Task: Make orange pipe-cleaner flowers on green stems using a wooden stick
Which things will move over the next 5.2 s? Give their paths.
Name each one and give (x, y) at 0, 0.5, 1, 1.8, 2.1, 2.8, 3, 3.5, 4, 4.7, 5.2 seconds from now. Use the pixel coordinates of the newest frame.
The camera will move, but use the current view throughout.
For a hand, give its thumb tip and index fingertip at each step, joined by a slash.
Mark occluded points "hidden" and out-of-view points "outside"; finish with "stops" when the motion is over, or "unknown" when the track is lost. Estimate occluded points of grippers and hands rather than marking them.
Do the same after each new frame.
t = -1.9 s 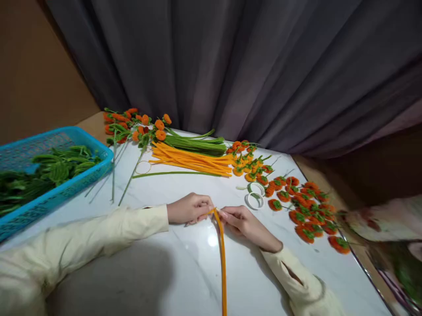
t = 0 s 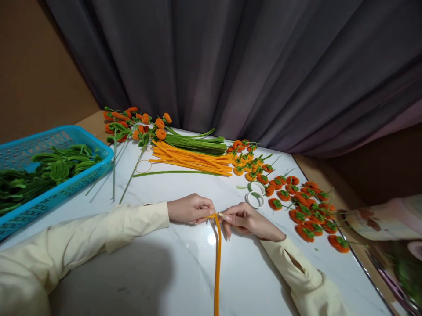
wooden stick: (222, 215) (223, 216) (223, 216) (223, 215) (239, 216) (245, 219) (244, 217) (241, 218) stops
right hand: (223, 215)/(225, 236) (219, 215)/(222, 226) (219, 216)/(219, 225) (218, 216)/(228, 228) (219, 217)/(228, 229) (234, 227)/(223, 226) (230, 220)/(226, 227) (222, 215)/(224, 228) (221, 213)/(220, 225) (224, 216)/(220, 225) (225, 220)/(222, 228)

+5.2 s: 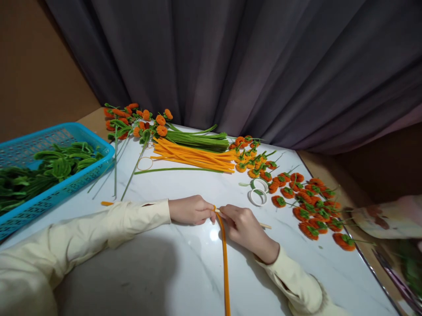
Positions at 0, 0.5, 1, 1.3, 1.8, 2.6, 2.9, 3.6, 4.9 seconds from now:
long orange pipe cleaner: (218, 215) (217, 214) (217, 213) (218, 213) (218, 213) (218, 214) (217, 214) (218, 212) (217, 206)
wooden stick: (243, 219) (246, 217) (227, 213) (227, 213) (227, 212) (227, 213) (242, 220) (228, 212) (243, 219)
left hand: (213, 214)/(214, 226) (209, 215)/(211, 226) (214, 213)/(214, 224) (215, 213)/(215, 225) (216, 213)/(215, 226) (211, 213)/(211, 225) (211, 213)/(211, 225) (215, 211)/(215, 221) (213, 211)/(208, 217)
right hand: (228, 218)/(224, 226) (230, 223)/(222, 222) (224, 213)/(223, 224) (223, 211)/(223, 224) (221, 212)/(218, 222) (221, 211)/(221, 223) (221, 211)/(221, 225) (220, 209)/(220, 221) (225, 214)/(220, 208)

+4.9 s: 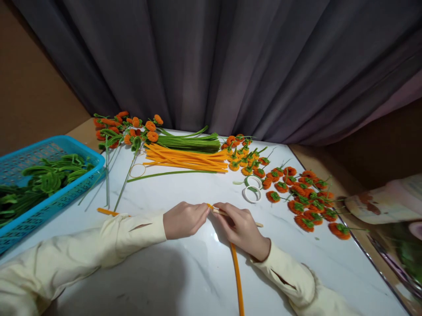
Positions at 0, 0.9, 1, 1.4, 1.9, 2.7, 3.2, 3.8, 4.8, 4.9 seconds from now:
left hand: (206, 212)/(203, 218) (208, 213)/(203, 218) (208, 213)/(203, 218) (207, 212)/(202, 218) (208, 213)/(202, 218) (208, 213)/(203, 218) (207, 213)/(206, 216) (205, 212)/(211, 207) (204, 214)/(211, 213) (203, 215)/(210, 214)
right hand: (218, 214)/(213, 209) (215, 215)/(212, 199) (215, 214)/(212, 199) (215, 213)/(212, 198) (216, 214)/(212, 198) (215, 213)/(212, 198) (214, 213)/(212, 198) (216, 211)/(214, 197) (221, 216)/(213, 213) (220, 217)/(213, 214)

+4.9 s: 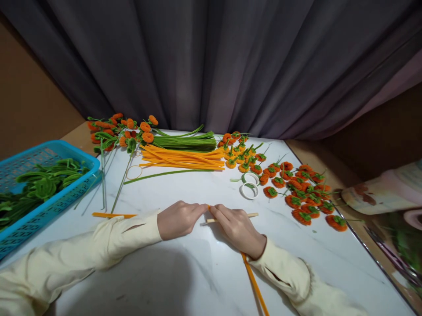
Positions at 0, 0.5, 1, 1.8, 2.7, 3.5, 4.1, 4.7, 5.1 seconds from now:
long orange pipe cleaner: (209, 207) (205, 215) (204, 215) (213, 212) (200, 194) (213, 203) (214, 202) (214, 203) (219, 218)
wooden stick: (232, 218) (231, 219) (232, 222) (244, 253) (237, 256) (236, 244) (237, 244) (237, 243) (241, 235)
left hand: (200, 213)/(207, 212) (198, 217)/(198, 221) (209, 211)/(202, 228) (216, 211)/(211, 222) (200, 196)/(200, 204) (215, 201)/(209, 213) (216, 203)/(213, 211) (215, 203)/(210, 211) (219, 213)/(213, 222)
right hand: (217, 215)/(210, 212) (213, 218)/(206, 214) (219, 221)/(206, 217) (229, 248)/(218, 244) (213, 218)/(202, 221) (215, 212)/(203, 200) (217, 212)/(206, 199) (218, 211)/(212, 203) (224, 203)/(220, 199)

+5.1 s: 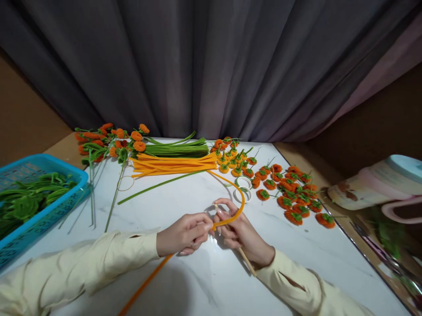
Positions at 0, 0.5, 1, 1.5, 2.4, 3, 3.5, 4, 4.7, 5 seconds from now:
long orange pipe cleaner: (214, 226) (207, 214) (208, 218) (210, 228) (211, 231) (211, 235) (205, 216) (204, 216) (184, 278) (194, 250)
wooden stick: (236, 241) (233, 253) (235, 250) (236, 247) (239, 250) (240, 253) (238, 255) (215, 231) (289, 193) (275, 257)
left hand: (213, 221)/(208, 230) (208, 210)/(211, 215) (207, 223)/(213, 227) (209, 231)/(210, 243) (206, 232)/(210, 240) (211, 235)/(207, 249) (207, 211)/(201, 225) (206, 210)/(201, 225) (177, 276)/(173, 307) (198, 245)/(184, 258)
right hand: (218, 210)/(214, 206) (214, 224)/(204, 203) (215, 216)/(208, 214) (215, 220)/(214, 223) (213, 219)/(214, 218) (212, 222)/(210, 220) (211, 217)/(209, 227) (211, 230)/(219, 233) (284, 197)/(264, 175) (276, 256)/(264, 222)

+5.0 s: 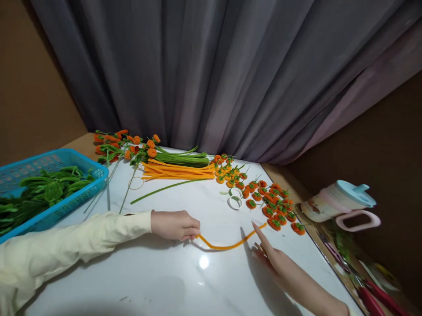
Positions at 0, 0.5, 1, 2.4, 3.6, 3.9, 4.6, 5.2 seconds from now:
long orange pipe cleaner: (200, 237) (208, 227) (207, 227) (206, 222) (206, 225) stops
wooden stick: (259, 248) (231, 258) hidden (245, 238) (285, 247) (294, 249) (273, 250) (265, 225)
orange pipe-cleaner flower head: (274, 224) (274, 224) (274, 224) (274, 224) (274, 219) (275, 217) (256, 221) (253, 194)
left hand: (203, 233)/(191, 243) (214, 223)/(202, 235) (212, 222)/(202, 233) (208, 220)/(199, 228) (210, 224)/(199, 233) stops
right hand: (259, 248)/(252, 222) (234, 262)/(223, 237) (213, 233)/(209, 235) (247, 237)/(246, 210) (267, 214)/(276, 224) (274, 212)/(280, 224) (259, 220)/(262, 231) (248, 195)/(250, 189)

